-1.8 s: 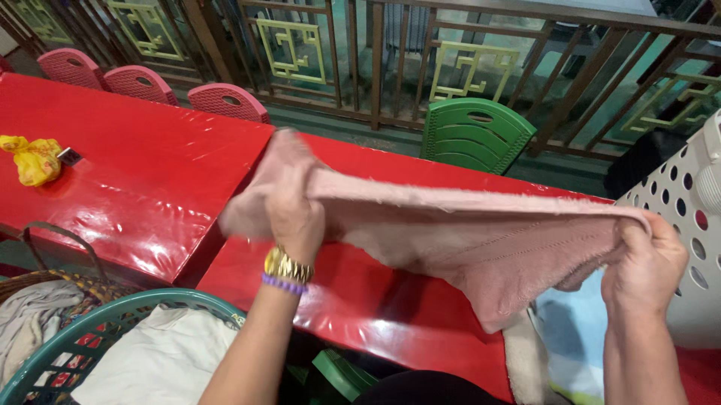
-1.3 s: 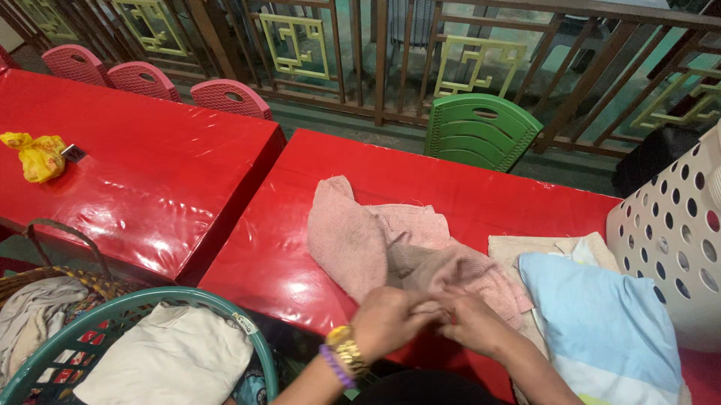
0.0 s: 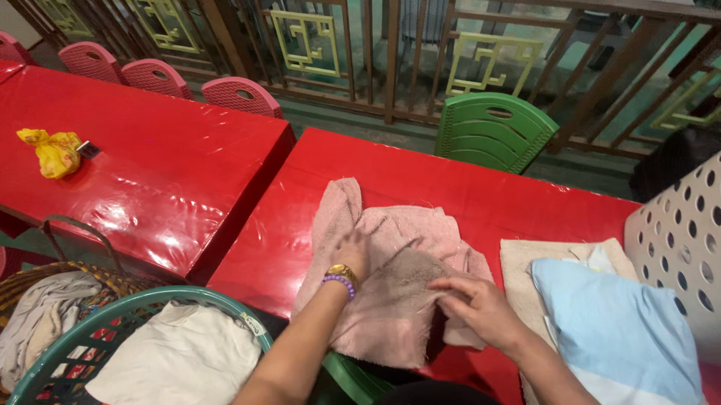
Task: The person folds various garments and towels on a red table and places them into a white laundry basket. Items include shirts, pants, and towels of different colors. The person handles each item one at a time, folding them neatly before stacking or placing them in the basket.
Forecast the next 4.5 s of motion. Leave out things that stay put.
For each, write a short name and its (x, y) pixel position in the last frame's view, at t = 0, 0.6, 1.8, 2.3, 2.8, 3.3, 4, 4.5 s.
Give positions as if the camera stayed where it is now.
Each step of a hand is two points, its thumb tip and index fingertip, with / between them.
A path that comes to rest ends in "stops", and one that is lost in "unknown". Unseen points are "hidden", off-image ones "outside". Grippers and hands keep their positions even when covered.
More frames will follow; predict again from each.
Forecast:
pink towel: (389, 276) (386, 271) (381, 274) (388, 281) (385, 269) (388, 284) (376, 272) (374, 270)
left hand: (363, 252)/(365, 235) (375, 231)/(380, 229) (425, 321)/(426, 313) (390, 290)/(386, 273) (437, 305)/(432, 291) (411, 251)/(418, 268) (446, 291)/(456, 291) (442, 288)/(453, 292)
right hand: (444, 301)/(433, 290) (435, 280)/(428, 272) (425, 317)/(430, 309) (460, 290)/(452, 281) (471, 297)/(465, 292) (479, 331)/(445, 310) (460, 289)/(467, 254) (467, 294)/(464, 292)

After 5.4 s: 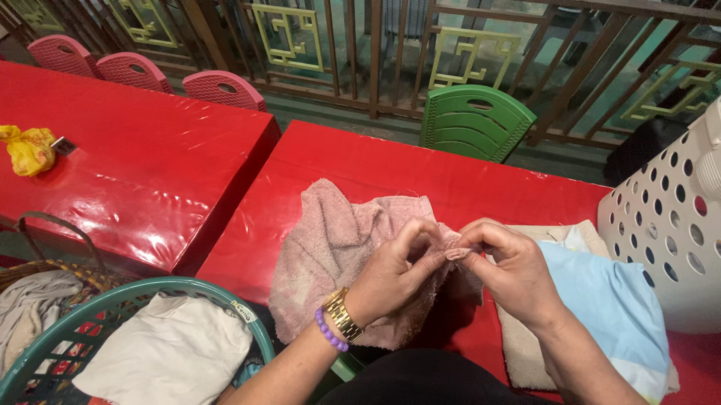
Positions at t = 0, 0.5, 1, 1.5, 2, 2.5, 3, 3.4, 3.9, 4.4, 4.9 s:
pink towel: (358, 256) (383, 262) (400, 259) (409, 277) (389, 271) (385, 265) (365, 283) (361, 276) (393, 267) (428, 245) (416, 246)
left hand: (444, 257)/(441, 239) (355, 234)/(380, 213) (403, 326)/(412, 303) (343, 352)/(343, 335) (337, 291)/(316, 277) (297, 239)/(301, 228) (313, 288)/(315, 279) (312, 282)/(312, 270) (285, 239)/(289, 222) (308, 203)/(322, 198) (312, 177)/(320, 179)
right hand: (457, 254)/(456, 252) (502, 225)/(500, 219) (656, 197)/(661, 198) (660, 213)/(668, 213) (471, 262)/(463, 247) (432, 312)/(422, 302) (399, 271)/(404, 264) (377, 212)/(384, 201) (381, 249)/(380, 243) (460, 152)/(439, 145) (600, 213)/(569, 198)

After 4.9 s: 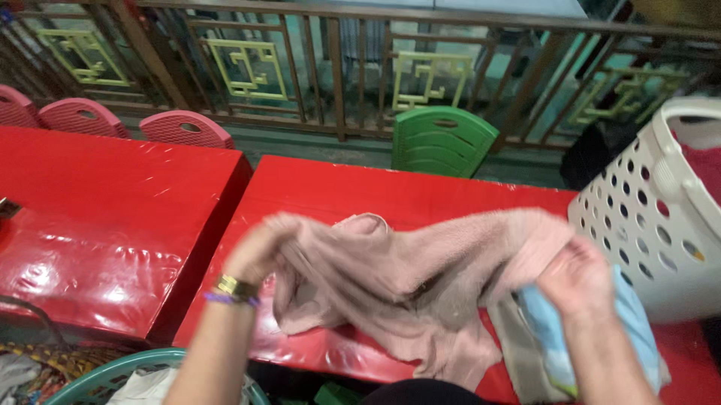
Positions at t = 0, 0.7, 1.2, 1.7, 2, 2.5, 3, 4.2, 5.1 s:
pink towel: (411, 281) (401, 170) (402, 194) (405, 229) (356, 219) (392, 218) (386, 135) (381, 265) (371, 265)
left hand: (296, 223)/(304, 224) (163, 42)/(175, 4) (204, 78)/(222, 60) (203, 116)/(210, 99) (188, 92)/(197, 51) (156, 108)/(165, 95) unknown
right hand: (580, 226)/(549, 215) (720, 82)/(720, 57) (646, 164)/(615, 151) (690, 199)/(652, 175) (560, 241)/(526, 237) (657, 159)/(640, 153) outside/(720, 53) (588, 201)/(568, 197) (439, 289)/(432, 280)

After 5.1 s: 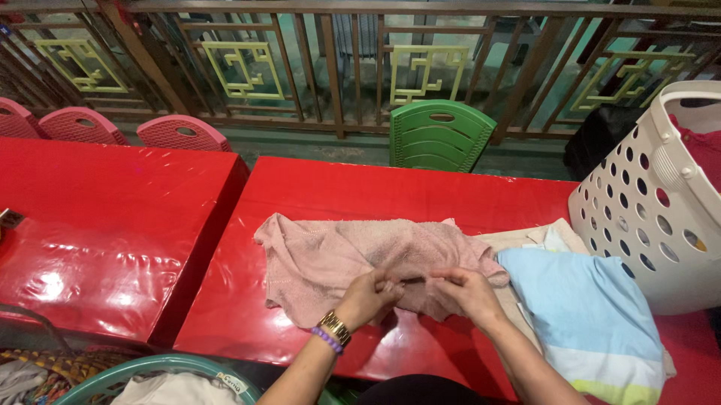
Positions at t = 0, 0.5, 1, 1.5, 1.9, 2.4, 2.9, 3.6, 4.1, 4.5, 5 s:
pink towel: (372, 261) (375, 268) (372, 269) (371, 267) (373, 270) (363, 278) (355, 279) (341, 281) (386, 273) (386, 281) (380, 279)
left hand: (396, 293)/(396, 286) (321, 290)/(336, 285) (330, 285)/(338, 286) (402, 314)/(400, 289) (350, 298)/(363, 284) (281, 289)/(283, 277) (265, 286)/(265, 270) (234, 316)/(231, 301) (206, 300)/(207, 288) (230, 291)/(240, 282) (191, 314)/(200, 310)
right hand: (440, 284)/(434, 275) (468, 294)/(454, 294) (468, 286)/(462, 264) (416, 312)/(410, 294) (427, 322)/(424, 307) (439, 290)/(437, 283) (450, 342)/(444, 325) (451, 283)/(444, 275) (563, 200)/(561, 198) (541, 188)/(543, 185) (582, 172)/(582, 168)

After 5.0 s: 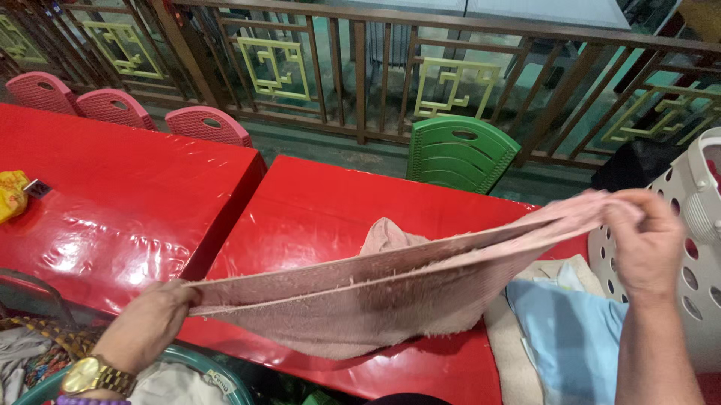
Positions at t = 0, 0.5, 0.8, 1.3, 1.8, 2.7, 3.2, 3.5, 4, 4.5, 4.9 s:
pink towel: (383, 295) (385, 283) (377, 298) (384, 305) (378, 306) (377, 302) (388, 284) (378, 281) (353, 311) (392, 195) (415, 227)
left hand: (191, 305)/(200, 301) (168, 270)/(175, 276) (182, 261)/(184, 266) (211, 278)/(216, 282) (205, 288)/(211, 293) (207, 295)/(206, 296) (361, 298)/(351, 281) (384, 307)/(372, 288) (324, 258)/(322, 240) (224, 61)/(202, 4) (198, 198)/(174, 131)
right hand: (609, 210)/(610, 205) (579, 224)/(576, 217) (531, 270)/(527, 263) (498, 279)/(499, 269) (483, 327)/(476, 316) (470, 269)/(479, 258) (429, 289)/(426, 285) (410, 310)/(393, 281) (401, 312)/(373, 277) (574, 112)/(569, 99) (664, 152)/(665, 140)

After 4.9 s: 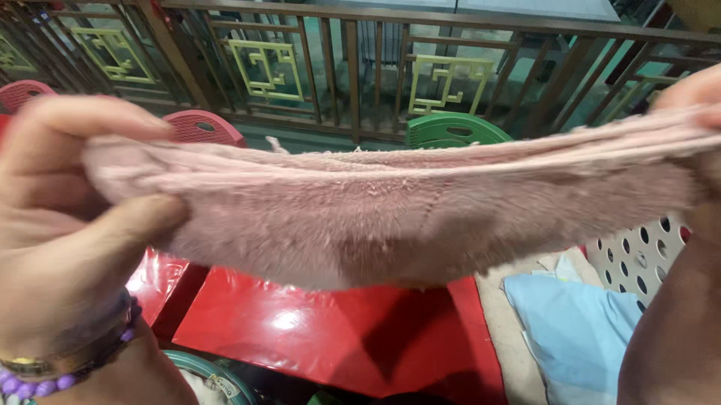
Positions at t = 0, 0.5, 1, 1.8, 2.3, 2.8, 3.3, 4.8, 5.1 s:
pink towel: (394, 214) (381, 176) (385, 266) (392, 281) (391, 281) (393, 295) (393, 286) (389, 249) (389, 249)
left hand: (190, 192)/(166, 131) (268, 61)/(262, 30) (297, 349)/(308, 327) (348, 340)/(316, 304) (351, 377)/(362, 339) (346, 371)/(357, 355) (335, 295)/(345, 289) (377, 323)/(390, 287) (375, 301)/(392, 270)
right hand: (624, 137)/(623, 125) (555, 63)/(537, 50) (518, 341)/(497, 335) (450, 341)/(467, 310) (449, 368)/(427, 338) (465, 368)/(443, 356) (459, 298)/(448, 279) (412, 292)/(423, 267) (415, 278)/(426, 254)

